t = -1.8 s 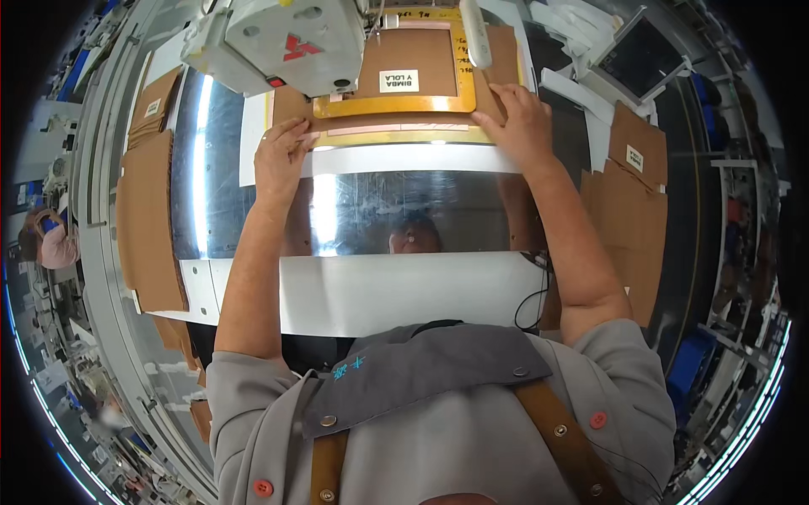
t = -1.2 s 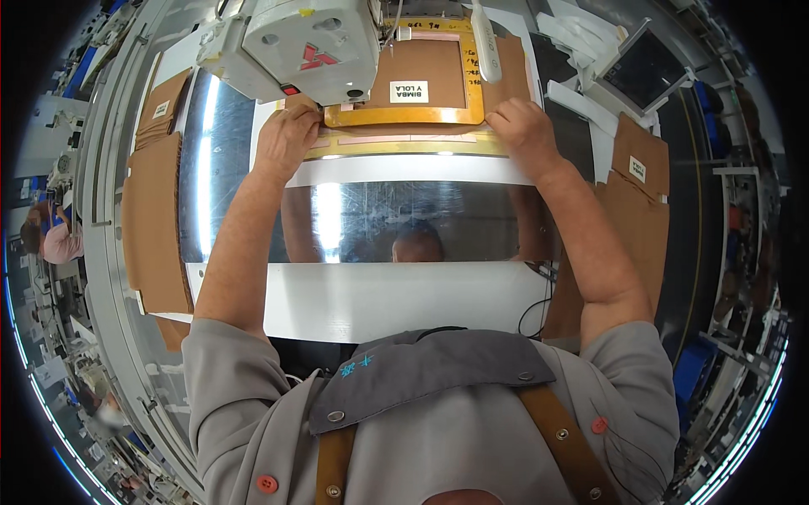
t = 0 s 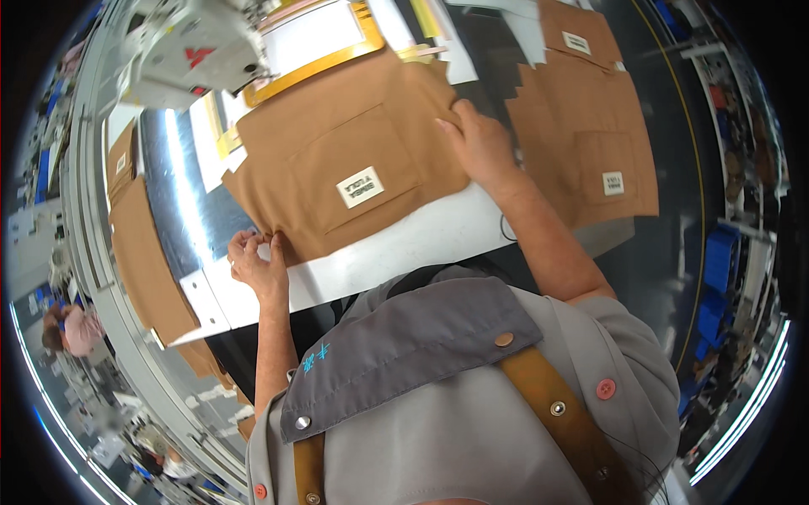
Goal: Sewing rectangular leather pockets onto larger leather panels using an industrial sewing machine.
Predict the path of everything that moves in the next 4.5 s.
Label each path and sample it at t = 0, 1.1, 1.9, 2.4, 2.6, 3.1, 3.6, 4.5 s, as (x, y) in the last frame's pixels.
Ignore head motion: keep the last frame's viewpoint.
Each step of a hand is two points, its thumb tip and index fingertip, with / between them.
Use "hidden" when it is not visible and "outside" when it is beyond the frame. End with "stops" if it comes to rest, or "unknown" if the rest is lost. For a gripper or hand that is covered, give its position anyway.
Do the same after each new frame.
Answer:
brown leather panel with sewn pocket: (348, 158) (585, 129) stops
thin white strip: hidden hidden (465, 3) (464, 4) (464, 1) (352, 109) (328, 109) (339, 84)
left hand: (275, 239)/(260, 238) (322, 207)/(315, 202) (299, 231)/(299, 229) (308, 213)/(306, 211) (309, 206)/(307, 204) (342, 118)/(343, 115) (287, 128)/(283, 128) (342, 130)/(299, 97)
right hand: (439, 126)/(455, 119) (525, 81)/(523, 74) (473, 4)/(473, 2) (472, 8)/(471, 4) (472, 4)/(473, 0) (369, 113)/(361, 94) (366, 91)/(372, 84) (379, 69)/(392, 54)

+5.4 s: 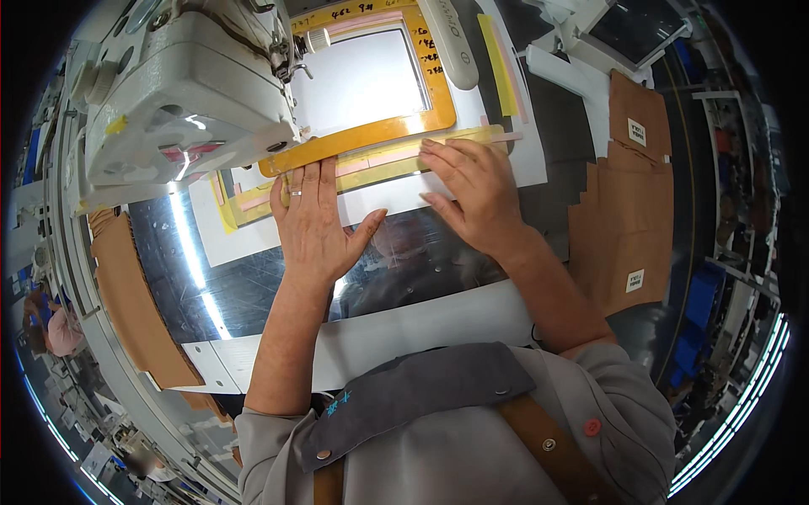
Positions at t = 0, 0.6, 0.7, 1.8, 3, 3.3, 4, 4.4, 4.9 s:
plain brown leather panel: (137, 303) (137, 303) (137, 303) (137, 303) (139, 303) (135, 322) (376, 260) (391, 253) (395, 228)
left hand: (382, 210)/(326, 154) (377, 207)/(321, 156) (377, 207)/(321, 156) (380, 191)/(309, 148) (141, 274)/(142, 277) (140, 274)/(144, 273) (282, 262)/(246, 253) (274, 240)/(239, 228) (263, 201)/(257, 206)
right hand: (435, 187)/(436, 153) (412, 192)/(425, 135) (412, 192)/(426, 135) (416, 167)/(445, 115) (462, 191)/(472, 146) (457, 191)/(464, 148) (494, 204)/(484, 187) (479, 167)/(486, 144) (468, 122)/(472, 123)

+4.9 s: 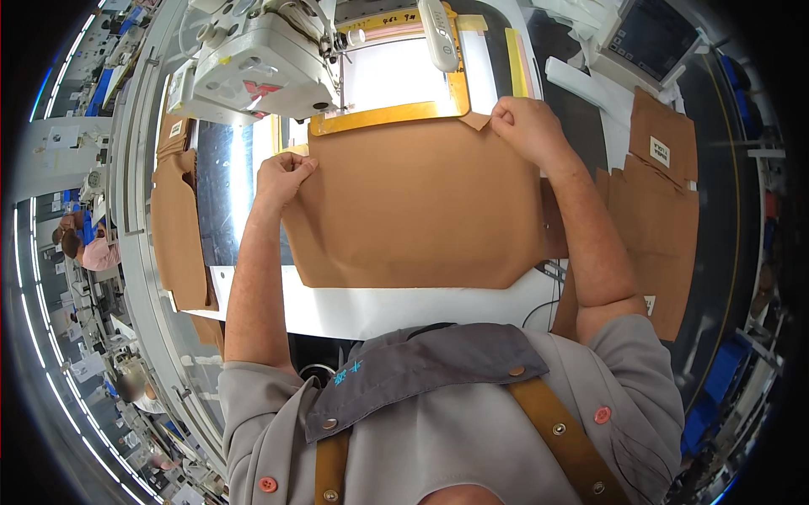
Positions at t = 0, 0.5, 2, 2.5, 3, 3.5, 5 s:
plain brown leather panel: (415, 202) (418, 109) (396, 83) stops
left hand: (312, 162)/(307, 166) (285, 97)/(284, 96) (344, 175)/(308, 138) (344, 171)/(305, 137) (330, 171)/(295, 139) (317, 168)/(299, 136) (325, 151)/(298, 123)
right hand: (491, 121)/(496, 123) (485, 41)/(488, 40) (508, 163)/(513, 121) (512, 162)/(517, 119) (505, 163)/(512, 118) (500, 155)/(514, 123) (518, 148)/(527, 109)

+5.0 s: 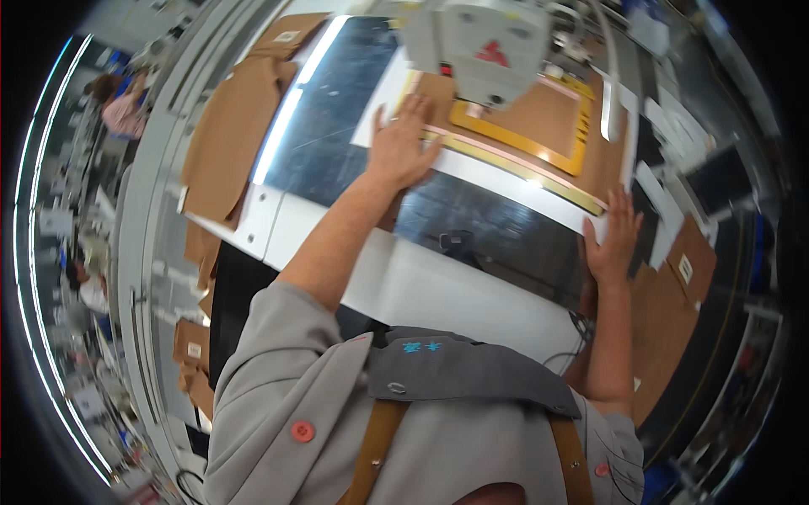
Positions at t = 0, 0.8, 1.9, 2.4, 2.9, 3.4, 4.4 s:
thin white strip: hidden hidden (636, 176) (638, 170) (638, 179) (583, 204) (666, 190)
left hand: (437, 137)/(425, 98) (429, 109)/(420, 76) (378, 119)/(369, 97) (379, 118)/(369, 97) (382, 122)/(372, 98) (512, 214)/(532, 196) (492, 209)/(501, 204)
right hand: (590, 219)/(611, 192) (593, 201)/(616, 178) (643, 192)/(645, 189) (645, 190)/(647, 181) (642, 184)/(644, 183) (550, 209)/(550, 205) (677, 205)/(680, 191)

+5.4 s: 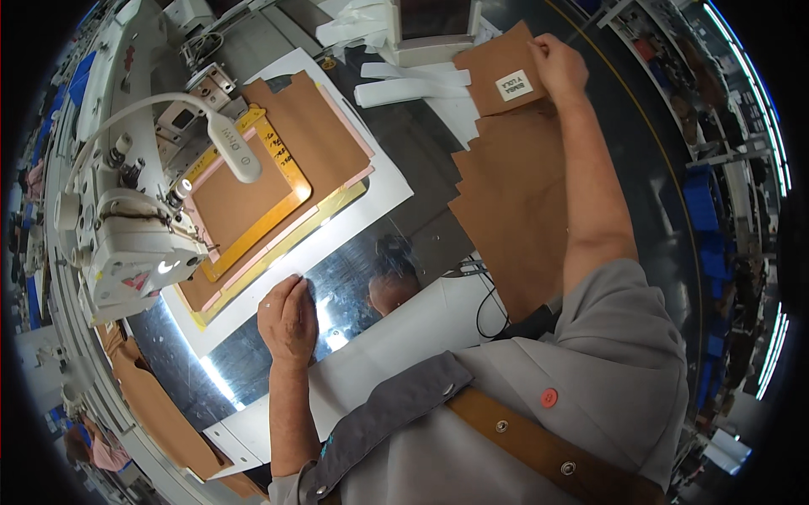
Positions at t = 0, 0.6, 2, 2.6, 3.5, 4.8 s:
brown leather pocket piece with label: (502, 72) (285, 225) (285, 213) (266, 203) (241, 194) (239, 205)
left hand: (304, 289)/(303, 281) (277, 241)/(283, 228) (284, 252)/(274, 242) (277, 251)/(260, 235) (260, 261)/(231, 249) (249, 266)/(229, 244)
right hand: (527, 44)/(533, 43) (298, 149)/(304, 149) (272, 181)/(279, 167) (248, 169)/(254, 157) (220, 165)/(223, 158) (207, 181)/(211, 178)

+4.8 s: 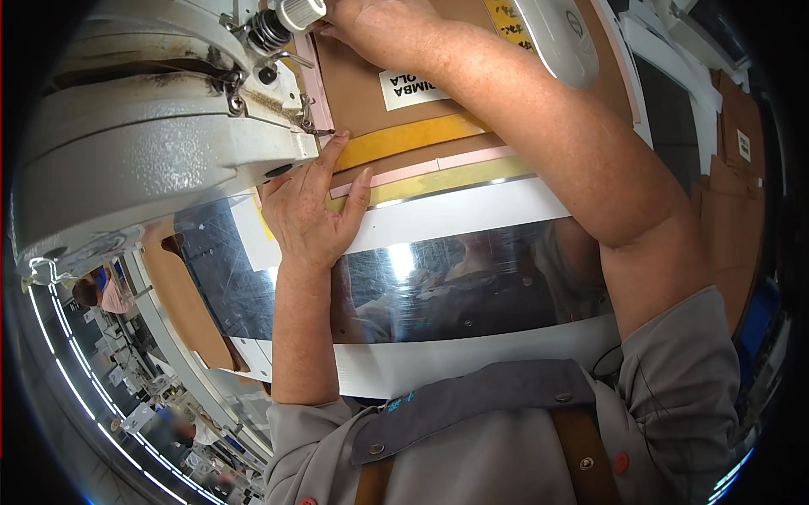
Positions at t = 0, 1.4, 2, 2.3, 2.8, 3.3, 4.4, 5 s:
brown leather pocket piece with label: (392, 78) (407, 64) (400, 66) (401, 64) (361, 84) (363, 100) (365, 96) (414, 38)
left hand: (367, 171)/(345, 130) (368, 175)/(346, 134) (369, 172)/(348, 132) (365, 166)/(347, 131) (350, 165)/(329, 139) (362, 162)/(344, 133) stops
right hand: (334, 26)/(341, 23) (328, 73)/(319, 39) (338, 73)/(327, 43) (341, 89)/(329, 43) (359, 115)/(326, 35) (344, 96)/(331, 51) (326, 55)/(334, 38) (353, 113)/(340, 93)

